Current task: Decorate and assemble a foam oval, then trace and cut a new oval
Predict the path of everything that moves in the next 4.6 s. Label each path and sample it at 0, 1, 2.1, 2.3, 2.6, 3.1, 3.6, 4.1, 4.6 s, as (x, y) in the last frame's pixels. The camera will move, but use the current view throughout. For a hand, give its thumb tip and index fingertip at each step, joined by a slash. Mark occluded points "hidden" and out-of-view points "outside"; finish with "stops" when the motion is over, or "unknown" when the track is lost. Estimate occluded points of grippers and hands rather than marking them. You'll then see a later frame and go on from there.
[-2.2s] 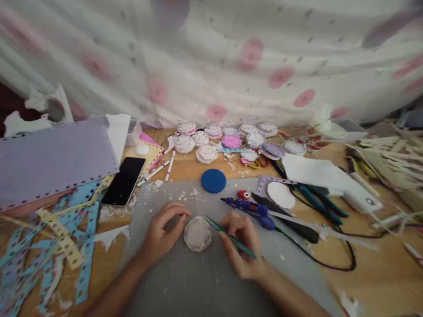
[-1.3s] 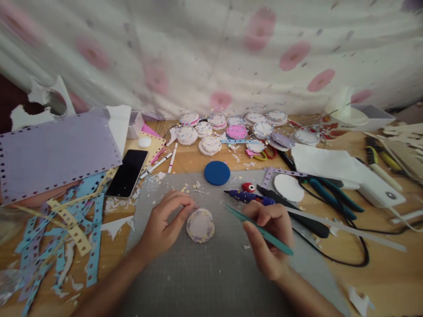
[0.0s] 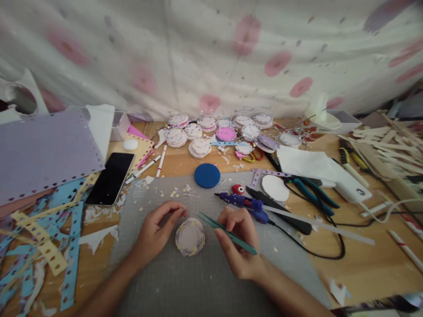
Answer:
teal tweezers: (228, 233) (226, 234) (229, 232) (226, 221) (218, 217) (198, 211) (192, 215) (225, 241) (246, 241)
tiny pale yellow foam piece: hidden hidden hidden hidden hidden hidden hidden (188, 219) (197, 222)
right hand: (221, 230)/(229, 234) (220, 231)/(227, 234) (220, 228)/(231, 232) (218, 216)/(230, 221) (210, 213)/(224, 217) (190, 212)/(198, 210) (186, 217)/(190, 216) (218, 238)/(231, 248) (237, 239)/(252, 244)

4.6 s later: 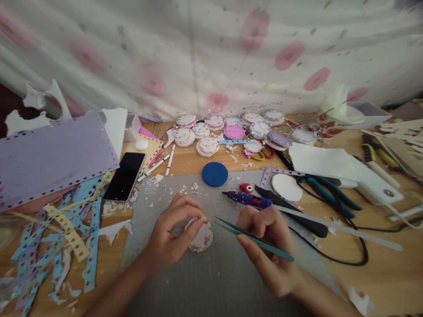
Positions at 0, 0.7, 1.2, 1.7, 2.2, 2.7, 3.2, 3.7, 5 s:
teal tweezers: (253, 239) (251, 252) (198, 261) (183, 239) (184, 247) (184, 248) (184, 246) (183, 247) (182, 249)
blue hot glue gun: (251, 201) (251, 201) (251, 201) (251, 201) (247, 210) (244, 210) (245, 210) (245, 210) (257, 202)
tiny pale yellow foam piece: (204, 218) (206, 224) (182, 211) (188, 198) (197, 209) (198, 209) (196, 208) (197, 209) (189, 206)
left hand: (201, 219)/(206, 225) (200, 223)/(205, 229) (190, 226)/(189, 250) (187, 209)/(185, 230) (192, 220)/(182, 238) (193, 222)/(181, 239) (192, 220)/(182, 239) (192, 221)/(180, 239) (186, 217)/(185, 242)
right hand: (243, 236)/(260, 242) (242, 245)/(261, 262) (213, 258)/(209, 272) (252, 213)/(259, 206) (239, 211)/(243, 210) (238, 211)/(243, 209) (238, 211)/(242, 208) (239, 211)/(243, 209) (258, 213)/(266, 205)

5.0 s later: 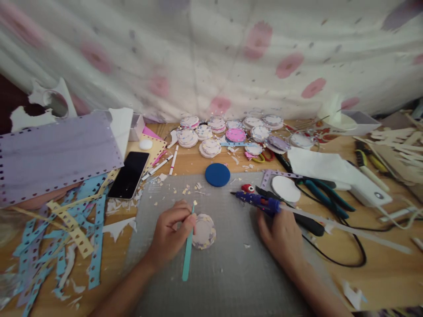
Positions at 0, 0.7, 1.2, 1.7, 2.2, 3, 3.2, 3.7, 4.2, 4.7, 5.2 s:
teal tweezers: (189, 243) (223, 253) (247, 244) (250, 237) (237, 237) (237, 243) (239, 238) (240, 234) (246, 228) (240, 221) (207, 195)
decorated layered foam oval: (202, 232) (202, 232) (202, 233) (201, 227) (202, 228) (203, 231) (203, 230) (203, 229) (202, 229) (203, 240) (203, 239)
tiny pale yellow foam piece: (195, 203) (215, 208) (224, 213) (218, 217) (209, 220) hidden hidden hidden hidden hidden hidden
left hand: (193, 213)/(192, 237) (217, 219)/(216, 245) (209, 236)/(210, 222) (207, 234)/(206, 219) (209, 237)/(205, 221) (209, 240)/(206, 222) (208, 239)/(206, 222) (209, 240)/(208, 221) (208, 240)/(208, 221) (208, 269)/(211, 223) (160, 198)/(169, 199)
right hand: (259, 212)/(267, 204) (232, 254)/(235, 259) (236, 231)/(246, 243) (242, 226)/(249, 233) (231, 230)/(237, 234) (230, 237)/(237, 240) (234, 231)/(239, 235) (235, 228)/(242, 232) (240, 221)/(245, 225) (230, 218)/(234, 216) (198, 195)/(198, 197)

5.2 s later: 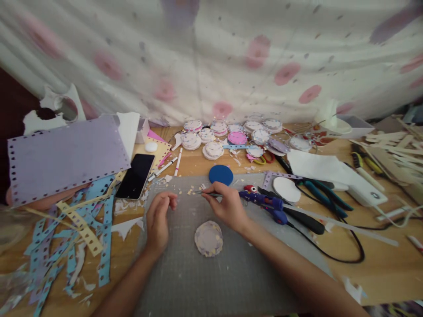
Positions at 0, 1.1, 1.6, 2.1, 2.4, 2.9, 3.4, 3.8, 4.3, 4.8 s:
teal tweezers: (213, 195) (254, 218) (247, 216) (244, 212) (245, 212) (219, 198) (211, 195) (242, 219) (251, 216) (252, 216)
tiny pale lilac foam piece: hidden hidden hidden hidden hidden hidden hidden (208, 200) (213, 210) (213, 209)
left hand: (168, 198)/(177, 198) (212, 208)/(217, 207) (209, 209)/(213, 210) (210, 209)/(213, 210) (203, 205)/(207, 206) (187, 192)/(186, 195) (175, 190)/(182, 185) (201, 205)/(208, 202) (206, 209)/(212, 211) (206, 208)/(214, 212)
right hand: (205, 195)/(204, 197) (241, 216)/(242, 218) (236, 215)/(238, 216) (238, 211)/(239, 213) (238, 212)/(239, 213) (217, 201)/(216, 202) (209, 193)/(208, 196) (237, 216)/(233, 220) (238, 216)/(240, 214) (240, 214)/(242, 215)

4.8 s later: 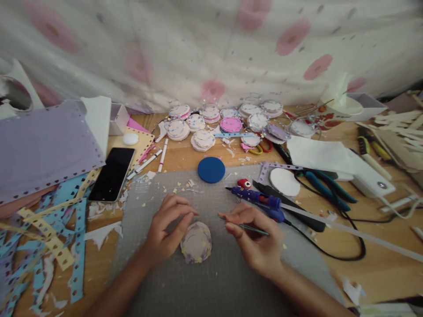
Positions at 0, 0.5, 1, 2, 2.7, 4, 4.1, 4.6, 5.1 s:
teal tweezers: (242, 226) (202, 230) (167, 232) (177, 241) (179, 250) (181, 245) (180, 244) (220, 255) (243, 243)
blue hot glue gun: (258, 199) (258, 199) (258, 199) (250, 197) (245, 212) (257, 202) stops
tiny pale lilac foam piece: (198, 214) (186, 201) (175, 188) (192, 202) (196, 210) (184, 199) (180, 197) (205, 207) (209, 227)
left hand: (189, 214)/(198, 218) (176, 205)/(175, 221) (173, 207)/(170, 231) (186, 216)/(179, 241) (189, 223)/(180, 248) (183, 214)/(189, 237) (180, 213)/(188, 236) (211, 221)/(207, 253) (191, 239)/(192, 243)
right hand: (228, 222)/(229, 226) (173, 235)/(176, 237) (273, 233)/(285, 224) (235, 206)/(246, 215) (239, 219)/(240, 214) (260, 215)/(268, 204) (272, 224)/(284, 215) (217, 245)/(222, 260) (236, 231)/(247, 238)

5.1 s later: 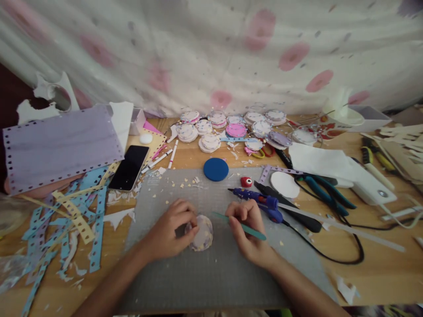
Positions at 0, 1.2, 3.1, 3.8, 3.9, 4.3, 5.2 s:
teal tweezers: (240, 226) (234, 223) (233, 222) (232, 222) (234, 221) (232, 221) (240, 214)
tiny pale lilac foam piece: (211, 212) (203, 219) hidden hidden hidden hidden hidden
left hand: (195, 225)/(195, 228) (195, 220)/(198, 225) (196, 220)/(197, 227) (196, 218)/(195, 226) (195, 217)/(194, 225) (193, 215)/(195, 221) (197, 247)/(199, 212)
right hand: (234, 216)/(243, 222) (228, 216)/(239, 221) (230, 214)/(240, 219) (231, 215)/(240, 220) (232, 213)/(241, 218) (229, 213)/(239, 218) (235, 208)/(236, 211)

